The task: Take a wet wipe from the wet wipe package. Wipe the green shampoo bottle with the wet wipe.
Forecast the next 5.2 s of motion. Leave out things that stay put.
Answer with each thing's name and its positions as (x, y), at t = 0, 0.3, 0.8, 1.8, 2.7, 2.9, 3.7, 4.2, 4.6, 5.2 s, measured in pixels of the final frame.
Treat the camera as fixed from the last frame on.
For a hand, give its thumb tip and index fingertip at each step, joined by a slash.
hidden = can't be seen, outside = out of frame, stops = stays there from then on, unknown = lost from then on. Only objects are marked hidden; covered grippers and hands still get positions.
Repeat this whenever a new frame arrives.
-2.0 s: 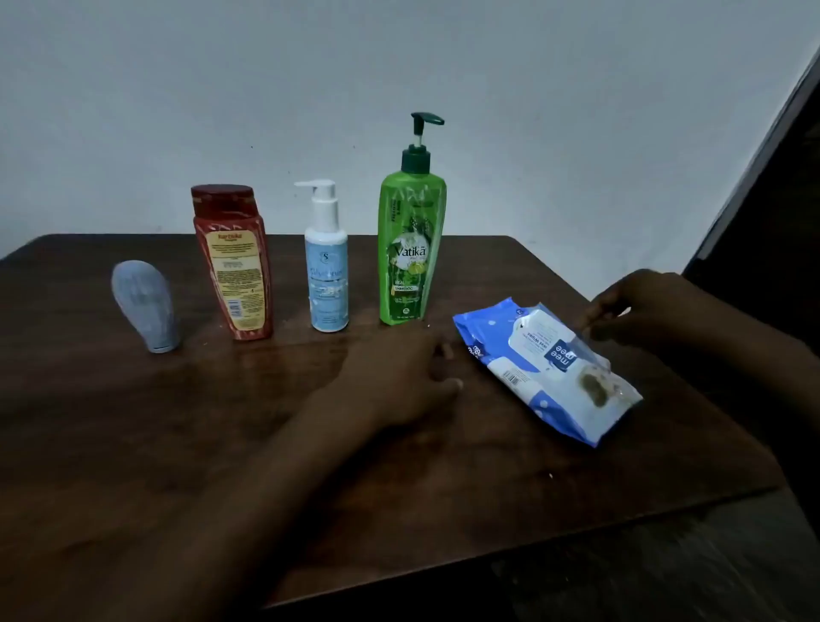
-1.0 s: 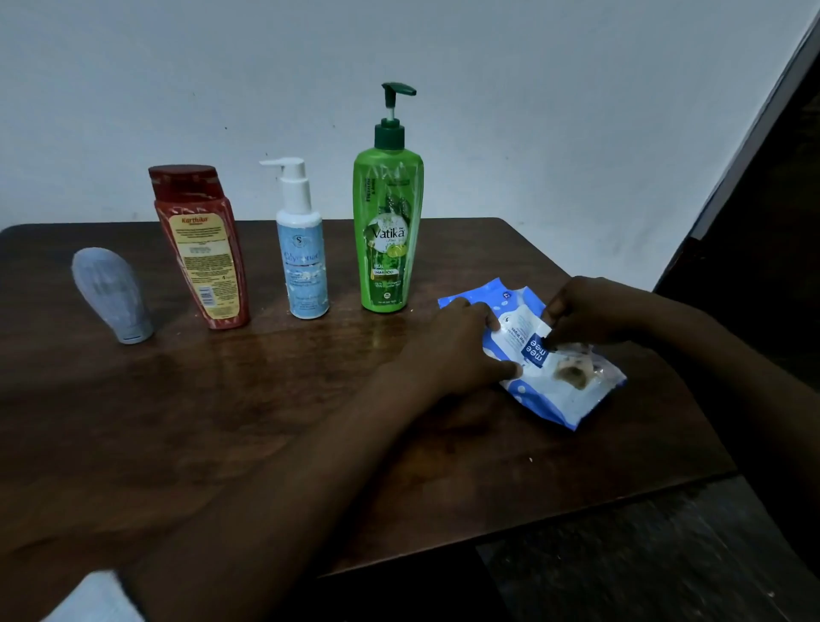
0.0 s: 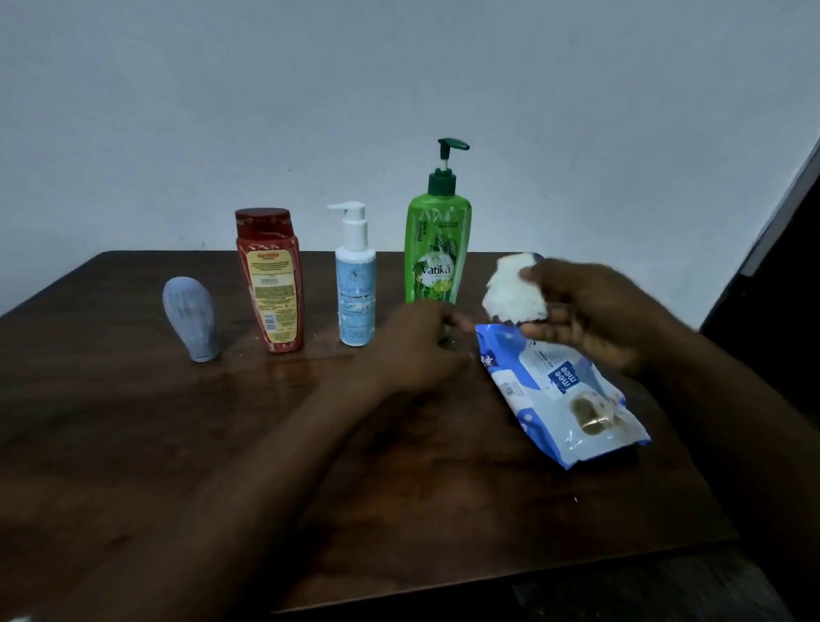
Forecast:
green shampoo pump bottle: (437, 250) (437, 250) (436, 252) (355, 338) (360, 335) (360, 336) (369, 347) (375, 356) (359, 345) (357, 347)
white wet wipe: (512, 290) (431, 332) (433, 330) (407, 260) (375, 326) (377, 392) (357, 239) (358, 261) (345, 366) (308, 270)
left hand: (465, 352)/(468, 333) (420, 192)/(408, 159) (467, 189)/(452, 189) (342, 219)/(351, 226) (344, 219)/(360, 206) (343, 220)/(360, 205) (349, 227)/(367, 213) (350, 231)/(373, 222) (328, 222)/(352, 221) (320, 226)/(340, 217)
right hand: (521, 277)/(506, 279) (431, 329)/(431, 315) (433, 329)/(432, 316) (403, 246)/(389, 220) (394, 342)/(381, 322) (399, 404)/(386, 390) (377, 240)/(373, 233) (379, 268)/(366, 251) (373, 376)/(350, 360) (330, 273)/(311, 259)

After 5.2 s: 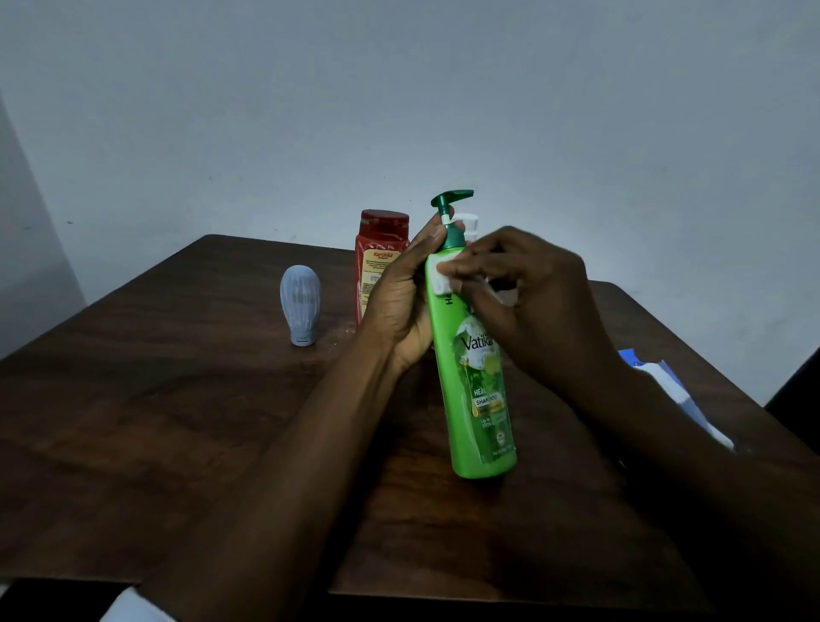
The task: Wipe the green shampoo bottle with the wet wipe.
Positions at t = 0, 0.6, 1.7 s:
white wet wipe: (442, 273) (442, 355) (417, 285)
left hand: (451, 233)/(469, 226) (443, 233)/(458, 229) (443, 239)/(469, 246)
right hand: (461, 278)/(447, 262) (462, 365)/(443, 352) (439, 286)/(423, 275)

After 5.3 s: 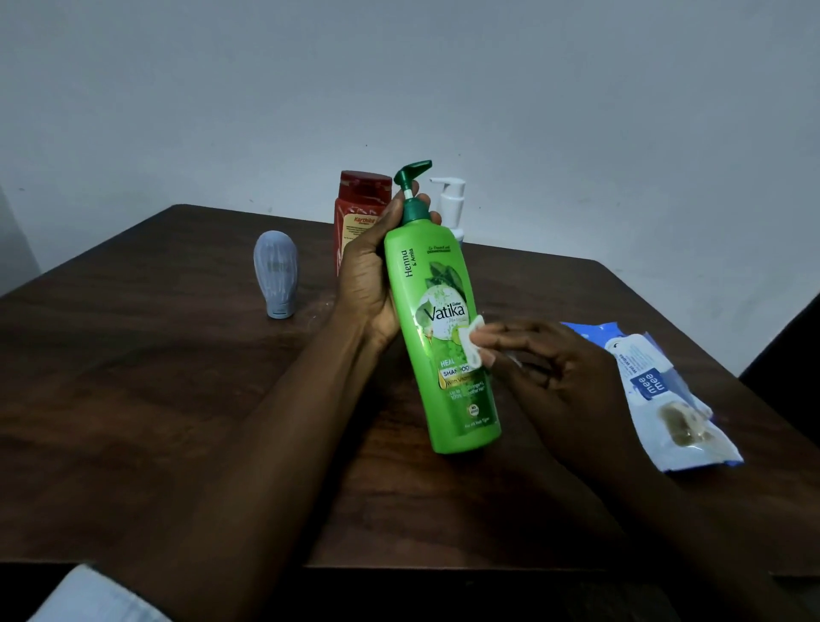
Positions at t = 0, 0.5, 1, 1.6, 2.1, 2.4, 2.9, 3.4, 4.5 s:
green shampoo pump bottle: (439, 326) (440, 327) (440, 328) (448, 322) (442, 318) (438, 315) (429, 310) (425, 312) (418, 311)
white wet wipe: (473, 342) (479, 363) (485, 386) (463, 370) (455, 312) (456, 345) (454, 320) (459, 229) (452, 218)

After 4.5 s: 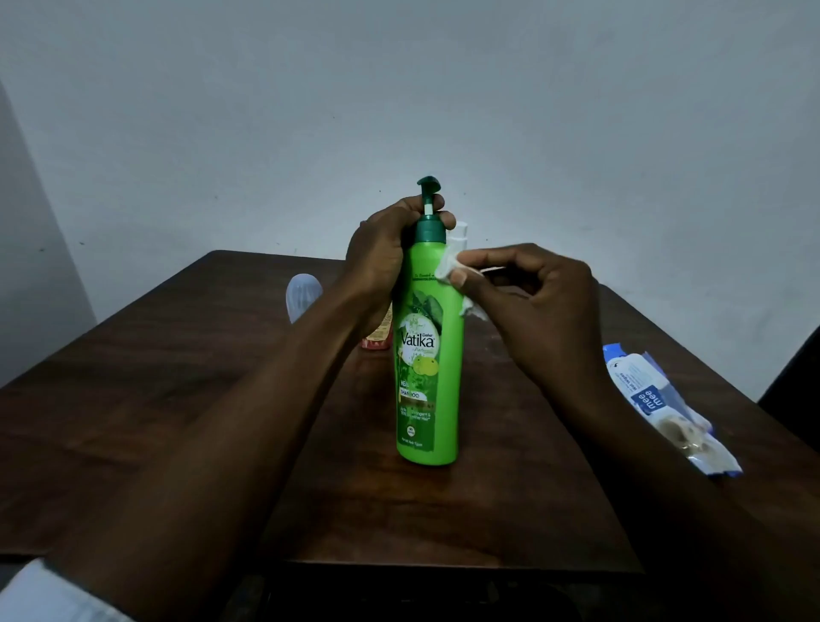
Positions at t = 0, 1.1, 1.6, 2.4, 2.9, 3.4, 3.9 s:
green shampoo pump bottle: (429, 341) (431, 347) (429, 340) (416, 339) (418, 342) (455, 372) (452, 372)
white wet wipe: (452, 264) (438, 428) (417, 275) (426, 418) (409, 343) (407, 280) (437, 349)
left hand: (421, 214)/(445, 211) (438, 221)/(440, 217) (427, 214)/(431, 211) (404, 215)/(417, 208) (414, 215)/(435, 212) (407, 255)/(426, 244) (404, 260)/(424, 243)
right hand: (457, 271)/(465, 257) (445, 442)/(445, 421) (426, 279)/(433, 264) (446, 432)/(434, 408) (428, 354)/(420, 333) (425, 283)/(419, 271) (457, 356)/(448, 340)

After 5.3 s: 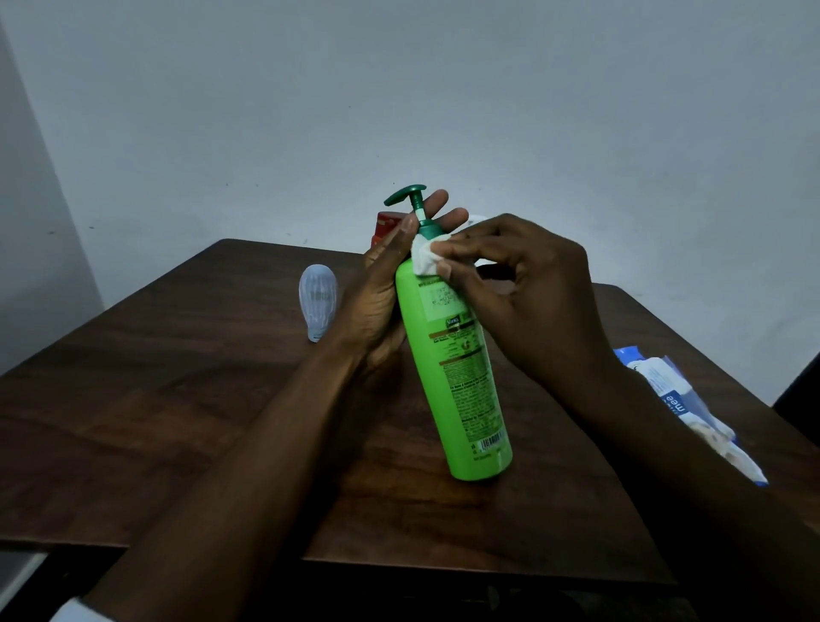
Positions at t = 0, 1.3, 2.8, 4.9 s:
green shampoo pump bottle: (451, 353) (446, 359) (425, 344) (437, 344)
white wet wipe: (428, 255) (457, 271) (434, 288) (423, 460)
left hand: (418, 222)/(449, 206) (406, 231)/(440, 213) (393, 218)/(420, 208) (399, 228)/(445, 217)
right hand: (448, 258)/(442, 243) (470, 283)/(467, 268) (449, 301)/(447, 283) (425, 461)/(425, 467)

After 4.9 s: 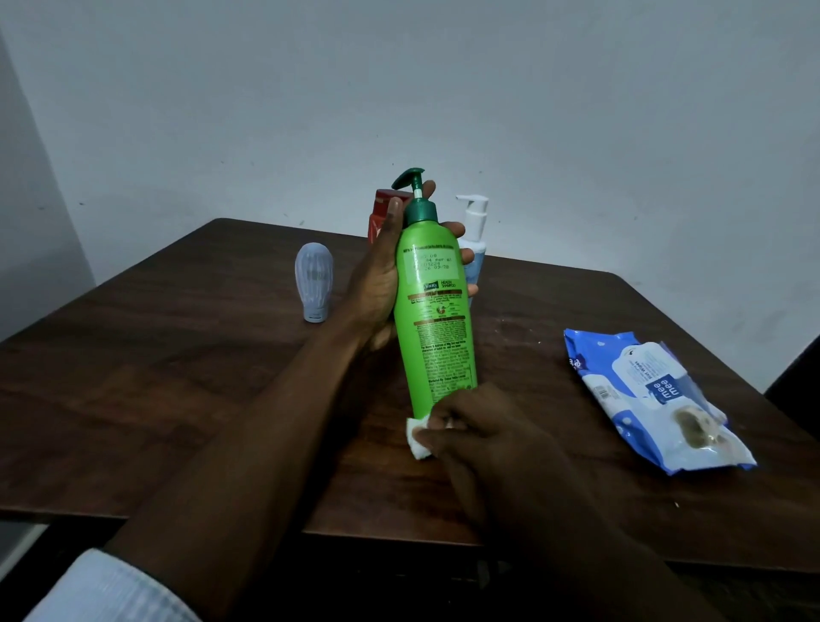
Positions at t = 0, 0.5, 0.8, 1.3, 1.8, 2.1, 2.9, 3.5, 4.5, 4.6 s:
green shampoo pump bottle: (434, 324) (441, 329) (441, 330) (443, 331) (443, 334) (447, 333) (457, 294) (452, 292) (460, 286) (462, 286)
white wet wipe: (419, 437) (463, 434) (481, 433) (470, 327) (461, 233) (419, 250) (514, 236) (515, 255) (503, 237) (505, 231)

